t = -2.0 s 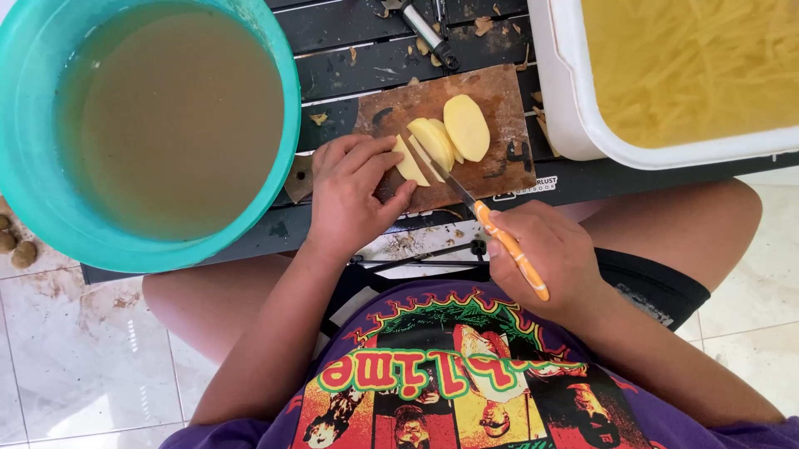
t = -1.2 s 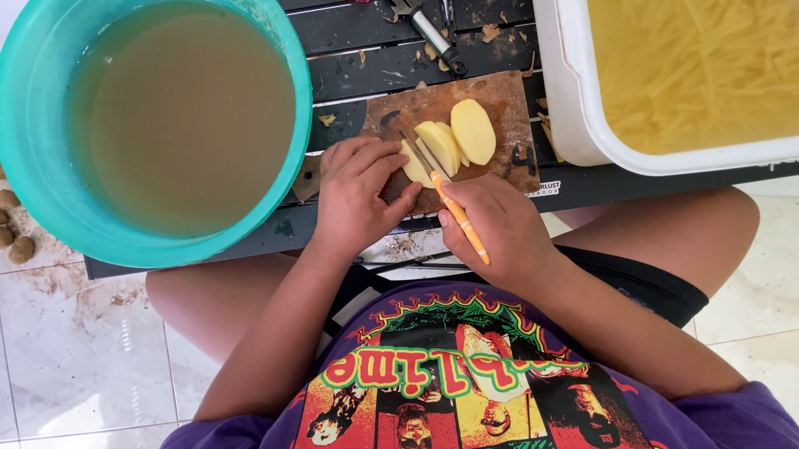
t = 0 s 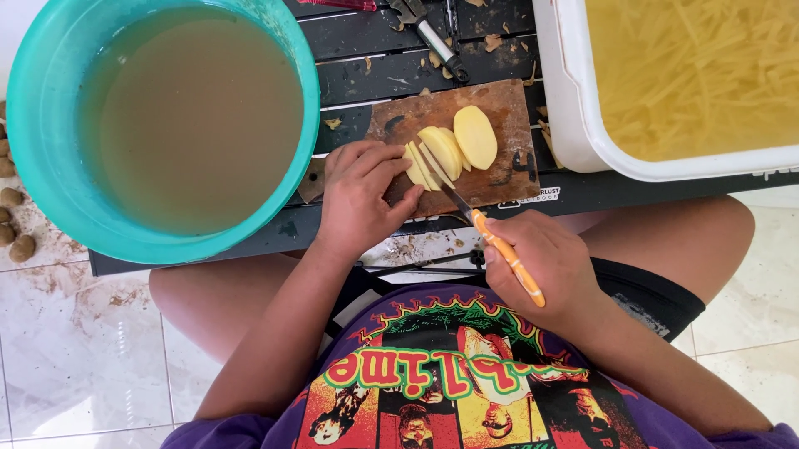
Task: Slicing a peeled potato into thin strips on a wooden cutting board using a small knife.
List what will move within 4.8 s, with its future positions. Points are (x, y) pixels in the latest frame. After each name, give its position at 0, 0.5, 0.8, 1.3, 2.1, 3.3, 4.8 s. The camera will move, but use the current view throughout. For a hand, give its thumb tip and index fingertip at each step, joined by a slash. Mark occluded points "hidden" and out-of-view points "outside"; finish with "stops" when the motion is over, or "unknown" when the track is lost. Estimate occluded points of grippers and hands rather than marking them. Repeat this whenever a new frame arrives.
small knife with orange patterned handle: (478, 220) (462, 203) (454, 198) (459, 206) (483, 239) (483, 232) (477, 255)
right hand: (487, 251)/(487, 228) (466, 234)/(470, 208) (453, 227)/(457, 200) (455, 238)/(458, 214) (490, 272)/(487, 253) (487, 263)/(491, 242) (480, 287)/(479, 264)

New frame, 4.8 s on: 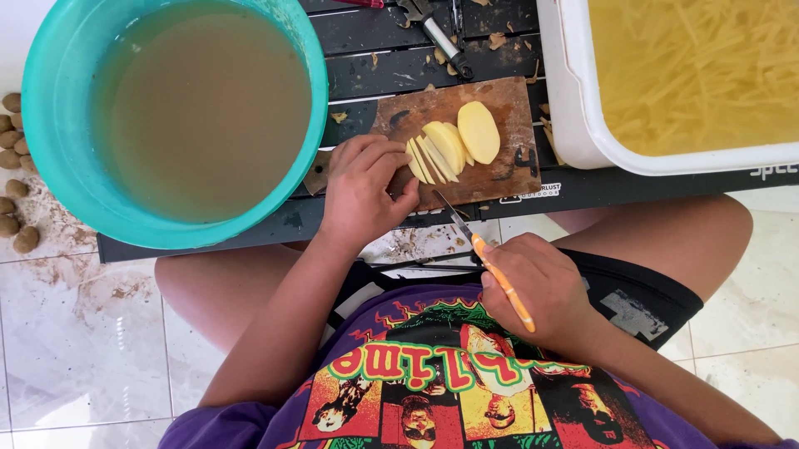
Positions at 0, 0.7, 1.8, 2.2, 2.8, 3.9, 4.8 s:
small knife with orange patterned handle: (479, 246) (477, 214) (448, 202) (441, 198) (441, 197) (450, 216) (476, 237)
right hand: (482, 277)/(481, 255) (486, 246)/(489, 221) (449, 235)/(448, 204) (440, 229)/(437, 197) (441, 231)/(437, 197) (447, 246)/(447, 223) (485, 264)/(481, 237)

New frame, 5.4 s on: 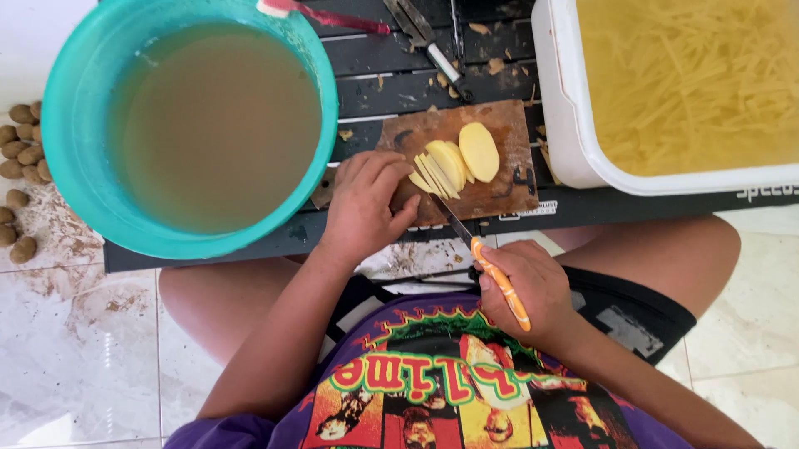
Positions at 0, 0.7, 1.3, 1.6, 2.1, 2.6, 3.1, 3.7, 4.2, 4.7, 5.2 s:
small knife with orange patterned handle: (478, 248) (482, 243) (489, 241) (471, 241) (462, 229) (455, 207) (444, 218) (445, 220) (444, 221) (450, 230) (486, 224)
left hand: (415, 195)/(410, 171) (414, 191)/(416, 184) (408, 189)/(412, 184) (398, 178)/(398, 180) (409, 187)/(407, 182) (411, 188)/(408, 185) (412, 192)/(408, 166) (411, 193)/(410, 168) (410, 193)/(410, 170) (412, 191)/(409, 182) (418, 203)/(413, 203)
right hand: (485, 277)/(481, 250) (493, 269)/(490, 242) (495, 270)/(495, 244) (476, 271)/(474, 246) (461, 279)/(472, 234) (464, 243)/(467, 206) (455, 250)/(448, 218) (456, 251)/(448, 221) (456, 255)/(447, 224) (466, 260)/(455, 233) (495, 250)/(493, 227)

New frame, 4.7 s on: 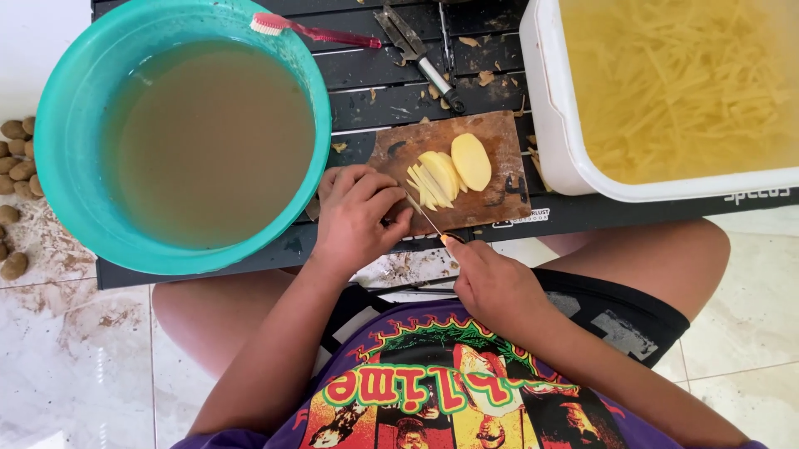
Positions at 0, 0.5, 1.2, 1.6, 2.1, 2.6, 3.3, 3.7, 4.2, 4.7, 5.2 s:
small knife with orange patterned handle: (446, 239) (481, 233) (496, 232) (491, 225) (478, 210) (471, 216) (471, 216) (471, 215) (472, 214) (584, 188) (734, 50)
potato slice cut into thin strips: (426, 187) (426, 187) (427, 194) (424, 197) (421, 193) (417, 198) (417, 204) (416, 203) (417, 201) (503, 152) (590, 90)
left hand: (407, 202)/(404, 193) (414, 214)/(409, 214) (413, 211)/(412, 209) (414, 211)/(412, 206) (411, 212)/(408, 201) (422, 235)/(417, 149) (422, 244)/(418, 155) (403, 214)/(408, 175) (405, 217)/(394, 170) (393, 216)/(387, 170) (401, 214)/(393, 171)
right hand: (462, 269)/(450, 243) (490, 259)/(488, 236) (509, 250)/(507, 232) (509, 230)/(500, 215) (487, 220)/(483, 201) (479, 227)/(475, 206) (478, 227)/(476, 206) (480, 226)/(478, 210) (480, 225)/(479, 207) (594, 208)/(597, 179) (760, 76)/(749, 51)

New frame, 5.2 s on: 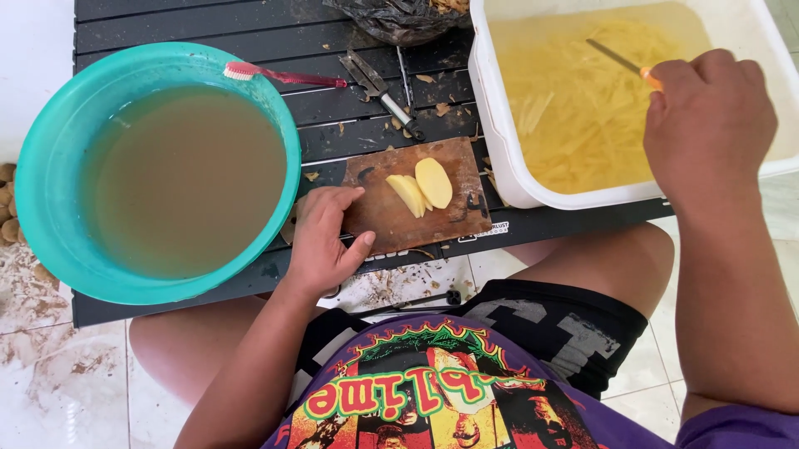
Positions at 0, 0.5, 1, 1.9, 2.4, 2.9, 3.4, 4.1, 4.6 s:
small knife with orange patterned handle: (645, 75) (573, 189) (500, 214) (470, 238) (434, 239) (456, 222) (426, 213) (413, 214) (415, 218)
half-round peeled potato slice: (403, 195) (403, 195) (408, 195) (394, 202) stops
left hand: (370, 230)/(362, 192) (403, 225)/(401, 195) (404, 220)/(407, 198) (388, 222)/(380, 193) (391, 224)/(381, 199) (399, 224)/(385, 197) stops
right hand: (669, 95)/(657, 75) (578, 212)/(595, 176) (512, 227)/(517, 201) (480, 252)/(474, 231) (447, 259)/(437, 240) (470, 249)/(453, 221) (430, 231)/(424, 210) (415, 228)/(408, 209) (417, 237)/(412, 217)

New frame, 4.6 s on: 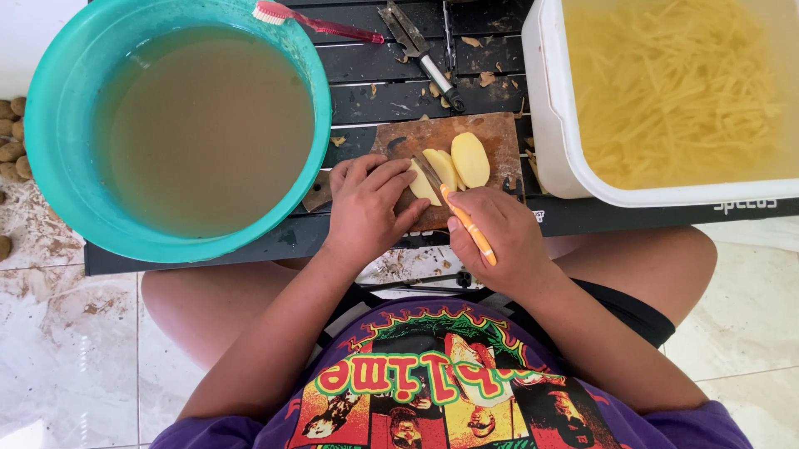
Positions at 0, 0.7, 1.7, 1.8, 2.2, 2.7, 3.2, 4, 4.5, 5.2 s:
small knife with orange patterned handle: (449, 200) (462, 220) (489, 225) (481, 221) (446, 193) (443, 193) (444, 205) (477, 246) (482, 225) (463, 207)
right hand: (450, 220)/(446, 198) (468, 247)/(463, 227) (504, 251)/(501, 228) (492, 248)/(491, 224) (447, 209)/(444, 188) (443, 214)/(439, 191) (445, 232)/(442, 209) (480, 275)/(478, 253) (494, 250)/(491, 231) (466, 233)/(467, 208)

